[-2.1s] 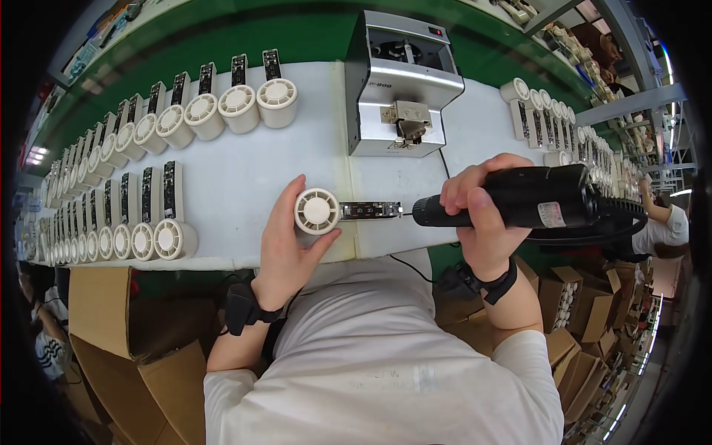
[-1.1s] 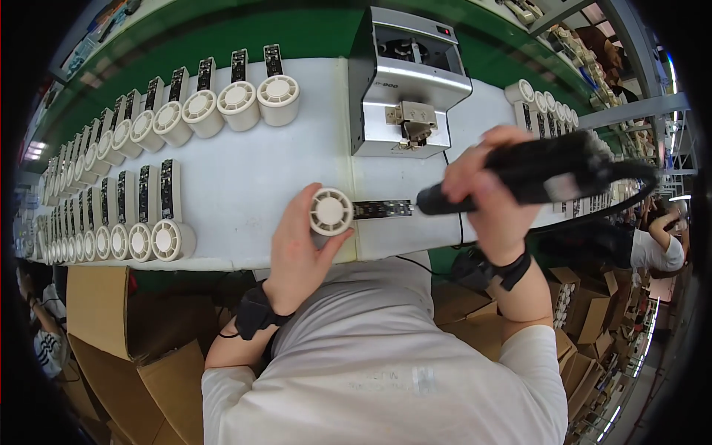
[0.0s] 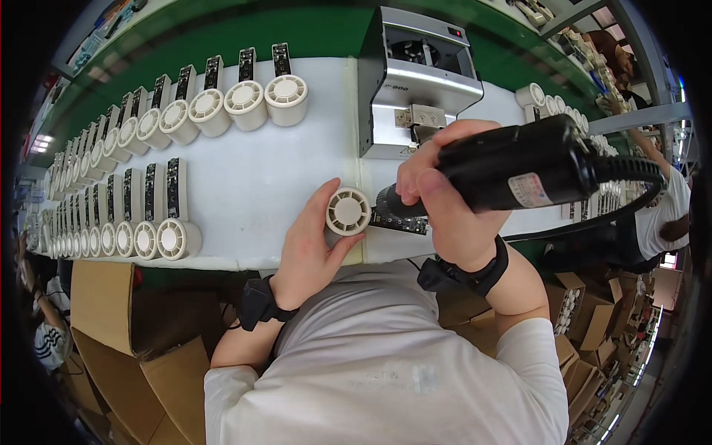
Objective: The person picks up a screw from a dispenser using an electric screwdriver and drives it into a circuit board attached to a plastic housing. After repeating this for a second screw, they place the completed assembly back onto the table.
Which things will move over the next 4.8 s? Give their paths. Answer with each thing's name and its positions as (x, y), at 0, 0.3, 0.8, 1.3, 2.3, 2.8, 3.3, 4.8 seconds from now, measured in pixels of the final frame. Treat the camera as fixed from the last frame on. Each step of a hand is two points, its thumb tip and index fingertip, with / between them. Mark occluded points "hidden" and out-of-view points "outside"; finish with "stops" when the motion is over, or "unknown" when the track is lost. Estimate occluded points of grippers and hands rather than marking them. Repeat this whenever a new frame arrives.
black electric screwdriver: (495, 170) (483, 166) (474, 159) (521, 93) (484, 203) (480, 217) (538, 220) (507, 201)
white fan housing with circuit board: (364, 215) (362, 213) (360, 211) (359, 211) (358, 212) (358, 214) (372, 240) hidden
right hand: (414, 176)/(437, 132) (399, 174)/(421, 138) (392, 181)/(408, 134) (481, 73)/(494, 56) (413, 208)/(442, 164) (398, 222)/(426, 189) (565, 207)/(564, 180) (520, 187)/(514, 181)

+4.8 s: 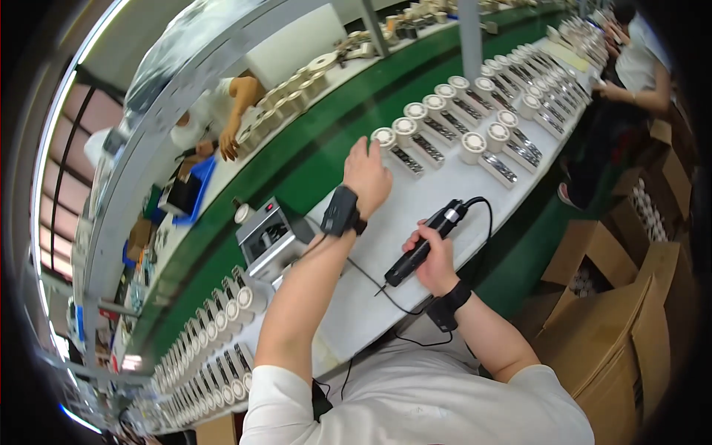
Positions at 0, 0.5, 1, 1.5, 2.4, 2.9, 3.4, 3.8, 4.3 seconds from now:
black electric screwdriver: (424, 245) (423, 239) (427, 242) (399, 236) (536, 170) (572, 124) (560, 96) (565, 111) (545, 151)
white fan housing with circuit board: (393, 149) (396, 155) (383, 201) (316, 339) (313, 332) stops
left hand: (381, 167)/(375, 140) (380, 159)/(382, 134) (373, 214)/(347, 190) (320, 348)/(292, 337) (317, 340)/(287, 329) unknown
right hand: (422, 226)/(420, 224) (416, 227)/(415, 224) (426, 223)/(422, 220) (393, 208)/(390, 207) (527, 176)/(521, 167) (564, 134)/(567, 133) (555, 115)/(562, 114) (562, 126)/(569, 116) (534, 154)/(529, 147)

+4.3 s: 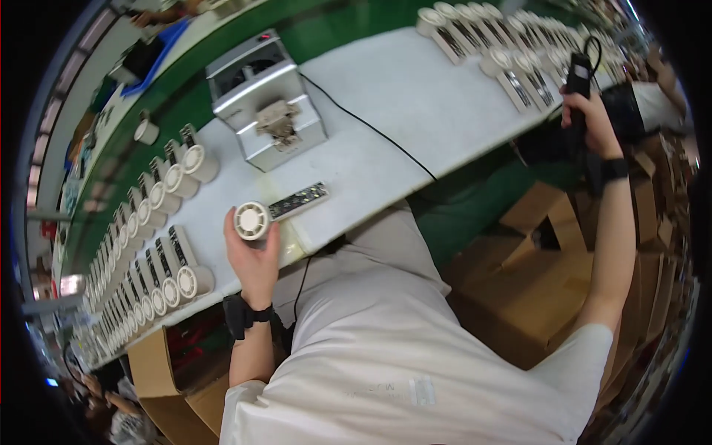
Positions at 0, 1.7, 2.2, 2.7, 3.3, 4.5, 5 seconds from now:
black electric screwdriver: (576, 98) (322, 116) (327, 120) (309, 104) (268, 62) (335, 147) (303, 133)
white fan housing with circuit board: (270, 214) hidden (291, 214) stops
right hand: (569, 95)/(561, 89) (301, 126)/(309, 86) (299, 134)/(309, 105) (285, 134)/(287, 103) (245, 89)/(241, 62) (312, 159)/(328, 123) (290, 153)/(293, 111)

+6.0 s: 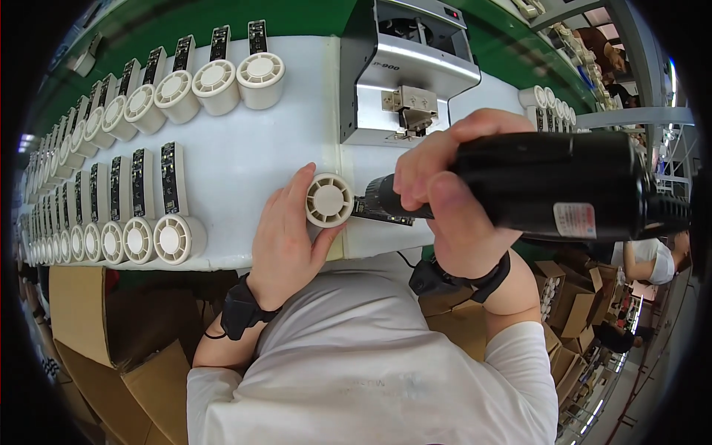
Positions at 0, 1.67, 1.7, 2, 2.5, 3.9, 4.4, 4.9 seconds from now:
black electric screwdriver: (517, 186) (530, 83) (529, 82) (528, 185) (488, 210) (537, 215) (518, 215) (505, 220)
white fan housing with circuit board: (346, 204) (350, 205) (350, 206) (351, 206) (343, 205) (231, 218) (209, 205) (217, 203)
left hand: (334, 223)/(311, 168) (337, 223)/(312, 172) (337, 224)/(311, 172) (338, 223)/(314, 171) (339, 225)/(315, 170) (254, 251)/(224, 216) (235, 233)/(204, 206) (466, 85)/(476, 66)
right hand: (422, 179)/(451, 118) (488, 63)/(500, 39) (487, 64)/(498, 40) (504, 174)/(519, 118) (430, 215)/(455, 149) (561, 199)/(559, 174) (542, 203)/(536, 198) (524, 209)/(519, 204)

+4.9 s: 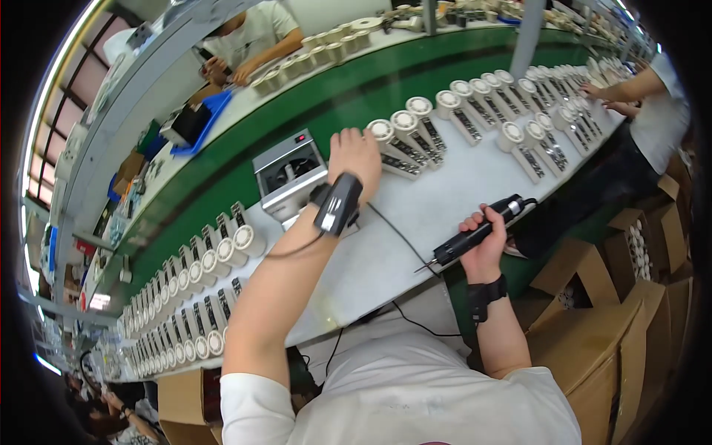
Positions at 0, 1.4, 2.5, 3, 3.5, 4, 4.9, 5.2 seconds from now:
black electric screwdriver: (478, 230) (296, 176) (357, 230) (347, 224) (295, 175) (352, 245) (356, 253) (312, 205)
white fan housing with circuit board: (380, 159) (330, 296) hidden (329, 296) stops
left hand: (366, 159)/(361, 140) (331, 312)/(299, 285) unknown
right hand: (490, 208)/(485, 206) (276, 189)/(279, 175) (335, 237)/(340, 218) (331, 235)/(327, 215) (276, 189)/(275, 173) (333, 250)/(342, 217) (337, 260)/(347, 236) (298, 206)/(295, 173)

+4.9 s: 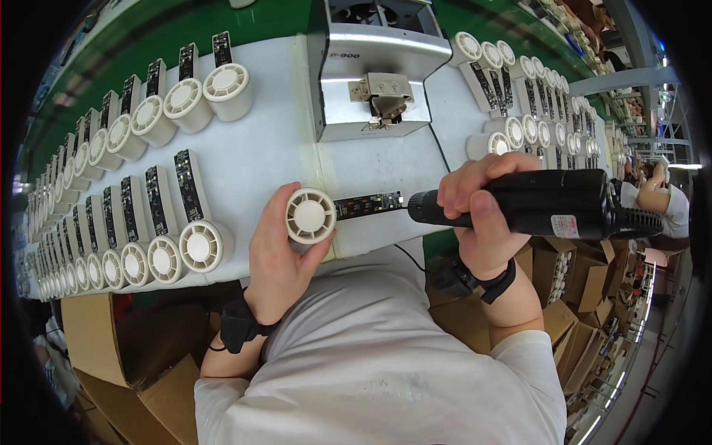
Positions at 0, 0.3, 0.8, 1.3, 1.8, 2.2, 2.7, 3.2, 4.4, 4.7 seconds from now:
black electric screwdriver: (514, 204) (552, 121) (492, 78) (481, 168) (470, 184) (511, 100) (497, 40) (486, 226) (521, 253) (563, 226)
white fan housing with circuit board: (332, 212) (337, 212) (333, 213) (330, 214) (323, 212) (334, 213) (336, 213) (325, 214) (347, 239) (327, 243)
left hand: (325, 232)/(293, 187) (323, 232)/(295, 186) (322, 230)/(290, 179) (325, 235)/(295, 181) (325, 232)/(293, 181) (326, 234)/(294, 182) (327, 236)/(298, 185) (326, 234)/(295, 182) (334, 255)/(327, 203) (318, 297)/(320, 259)
right hand: (470, 196)/(490, 166) (521, 98)/(530, 50) (432, 58)/(446, 30) (369, 179)/(404, 119) (336, 199)/(360, 141) (437, 89)/(455, 34) (439, 24)/outside (376, 228)/(415, 162) (546, 256)/(552, 184) (606, 220)/(604, 170)

